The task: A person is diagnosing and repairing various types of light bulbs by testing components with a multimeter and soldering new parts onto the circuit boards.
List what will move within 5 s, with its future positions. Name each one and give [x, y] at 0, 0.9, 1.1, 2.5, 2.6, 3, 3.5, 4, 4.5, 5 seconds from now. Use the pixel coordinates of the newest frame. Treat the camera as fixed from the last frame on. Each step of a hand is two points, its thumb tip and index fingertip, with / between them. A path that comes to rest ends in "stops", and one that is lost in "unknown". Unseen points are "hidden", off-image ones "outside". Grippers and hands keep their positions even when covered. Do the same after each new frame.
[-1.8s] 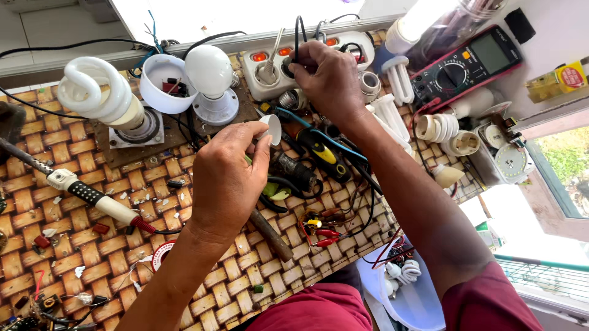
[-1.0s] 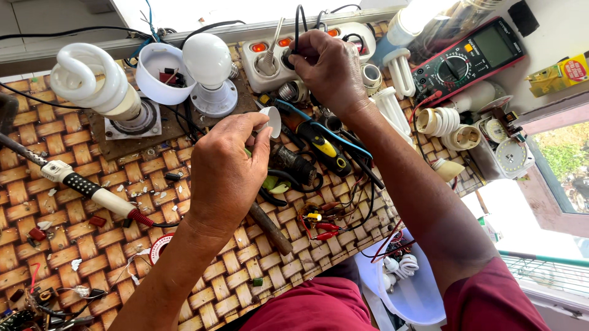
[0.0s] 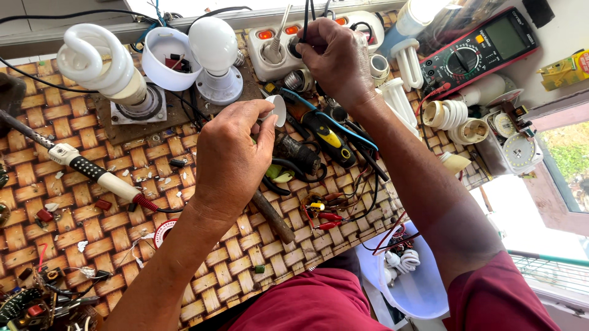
black power plug with cord: [297, 45] [331, 94] [320, 126] stops
round circuit board with yellow transformer: [318, 205] [318, 205] [318, 205] [325, 197] [325, 197] [319, 195] [308, 187] [309, 189] [313, 191] [305, 184]
red alligator clip: [329, 216] [329, 216] [329, 216] [347, 215] [348, 215] [350, 218] [346, 219] [357, 166] hidden hidden
red alligator clip: [328, 225] [328, 225] [328, 225] [344, 230] [345, 231] [358, 208] [351, 204] [345, 200] [339, 197] hidden
left hand: [271, 118]/[273, 110] [303, 140]/[305, 135] [314, 164]/[314, 160] [327, 213]/[335, 188] [330, 214]/[333, 188] [320, 209]/[320, 183] [318, 207]/[316, 184] [315, 210]/[318, 187] [312, 207]/[322, 184] [313, 205]/[312, 178]
right hand: [296, 47]/[297, 37] [338, 101]/[336, 80] [351, 137]/[347, 131] [354, 222]/[354, 214] [354, 224]/[354, 217] [366, 214]/[365, 208] [349, 225]/[352, 219] [355, 179]/[368, 151] [340, 197]/[339, 193] [345, 187]/[332, 177]

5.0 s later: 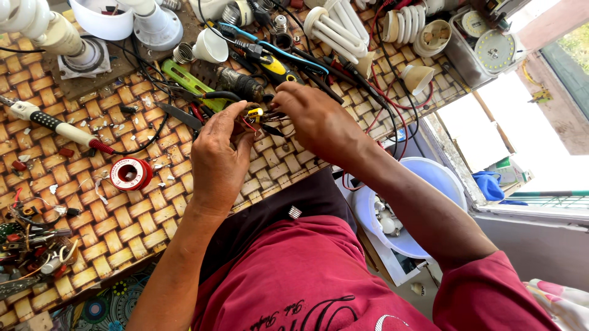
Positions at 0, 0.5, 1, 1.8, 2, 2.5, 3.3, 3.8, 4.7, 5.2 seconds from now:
round circuit board with yellow transformer: [253, 116] [258, 117] [260, 116] [253, 112] [249, 111] [247, 109] [296, 37] [307, 14] [170, 156] [172, 170]
white U-tube CFL with round open base: [351, 19] [351, 19] [351, 19] [351, 19] [351, 19] [351, 19] [347, 15] [343, 8] [216, 151] [204, 166]
left hand: [257, 131]/[245, 99] [257, 130]/[251, 96] [254, 129]/[253, 96] [256, 128]/[244, 96] [254, 128]/[240, 97] [254, 125]/[236, 97] [306, 64]/[295, 37] [319, 34]/[303, 8] [200, 177]/[158, 147] [196, 194]/[157, 163]
right hand: [286, 108]/[273, 101] [282, 121]/[275, 111] [277, 117]/[275, 113] [280, 122]/[272, 112] [280, 113]/[273, 108] [271, 127]/[268, 118] [348, 17]/[354, 7] [339, 16]/[352, 3] [232, 171]/[228, 126] [223, 175]/[203, 143]

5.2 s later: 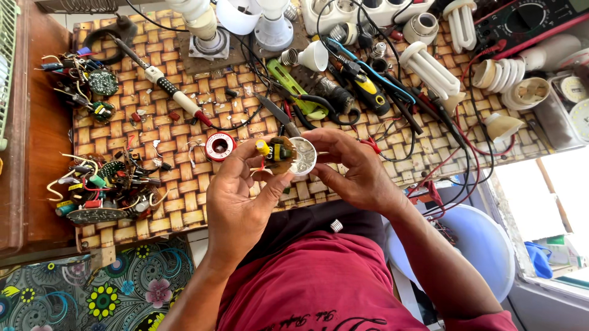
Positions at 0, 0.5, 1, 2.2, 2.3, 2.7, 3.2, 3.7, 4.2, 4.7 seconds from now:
round circuit board with yellow transformer: [279, 153] [288, 162] [285, 161] [301, 159] [302, 158] [308, 144] [299, 142] [357, 118] [357, 127] [357, 135]
white U-tube CFL with round open base: [300, 156] [301, 163] [302, 163] [304, 157] [305, 156] [309, 146] [327, 145] [335, 138] [400, 100] [507, 33]
left hand: [288, 179]/[262, 144] [293, 182]/[280, 149] [292, 183]/[278, 148] [294, 176]/[284, 148] [300, 176]/[288, 143] [303, 161]/[299, 131] [313, 162]/[307, 126] [329, 147]/[316, 110] [405, 97]/[397, 70] [535, 32]/[518, 7]
right hand: [313, 168]/[304, 137] [315, 171]/[304, 144] [315, 164]/[302, 143] [310, 162]/[288, 142] [313, 160]/[290, 137] [318, 160]/[304, 125] [316, 159]/[321, 126] [362, 134]/[378, 112] [406, 123]/[412, 106] [517, 18]/[526, 16]

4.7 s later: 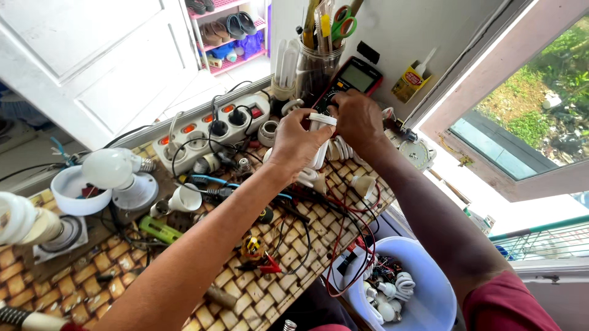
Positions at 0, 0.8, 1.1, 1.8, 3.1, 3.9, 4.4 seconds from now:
white U-tube CFL with round open base: [319, 136] [322, 133] [323, 132] [315, 134] [302, 152] [261, 212] [290, 229]
black multimeter dial: [337, 99] [339, 99] [339, 97] [335, 101] [340, 113] stops
left hand: [336, 131]/[318, 114] [338, 124]/[324, 113] [340, 123]/[325, 112] [334, 127]/[318, 114] [318, 143]/[305, 125] [267, 181]/[266, 174] [319, 224]/[311, 208]
right hand: [329, 107]/[334, 103] [330, 100]/[338, 102] [330, 102]/[337, 102] [333, 104]/[338, 101] [348, 147]/[347, 146] [331, 212]/[330, 200] [320, 221]/[314, 216]

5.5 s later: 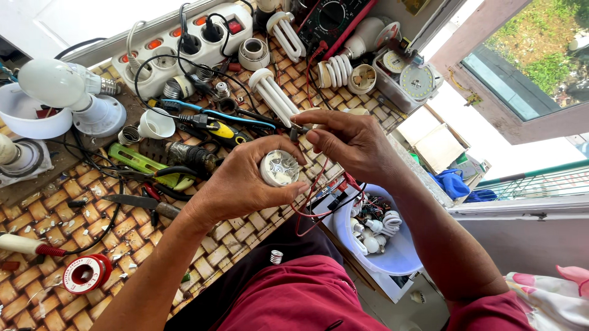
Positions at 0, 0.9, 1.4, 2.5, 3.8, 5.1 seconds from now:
white U-tube CFL with round open base: [280, 169] [276, 174] [261, 169] [259, 172] stops
red multimeter probe: [310, 131] [304, 148] [287, 149] [289, 161] [289, 160] [292, 172]
black multimeter probe: [299, 131] [329, 120] [311, 149] [306, 160] [309, 162] [304, 169]
left hand: [300, 193]/[302, 167] [302, 188]/[298, 153] [277, 178]/[271, 144] [259, 158]/[269, 149] [265, 162]/[271, 155] [259, 152]/[268, 158]
right hand: [309, 130]/[296, 113] [310, 119]/[305, 115] [285, 157]/[282, 141] [285, 160]/[279, 154] [286, 158]/[281, 153] [279, 166]/[271, 158]

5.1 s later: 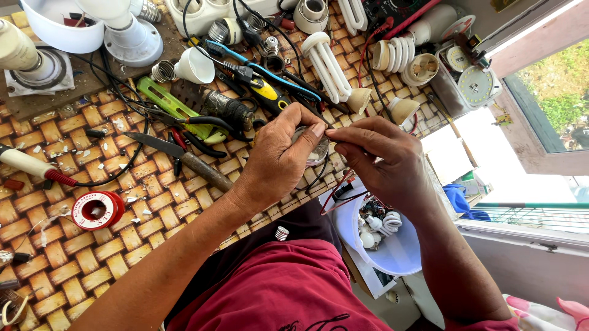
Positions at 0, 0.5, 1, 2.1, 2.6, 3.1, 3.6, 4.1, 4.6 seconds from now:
red multimeter probe: [348, 151] [357, 149] [356, 150] [357, 155] [352, 156] [351, 152] [362, 167] stops
left hand: [316, 122]/[321, 130] [313, 119]/[321, 126] [313, 120]/[320, 128] [323, 145]/[333, 131] [326, 144]/[337, 134] [325, 138]/[333, 132] stops
right hand: [335, 141]/[330, 131] [333, 142]/[331, 134] [334, 142]/[332, 134] [347, 149]/[348, 140] [342, 148]/[343, 140] [340, 147]/[343, 132] [337, 155]/[336, 141] [345, 150]/[342, 145] [342, 153]/[340, 145]

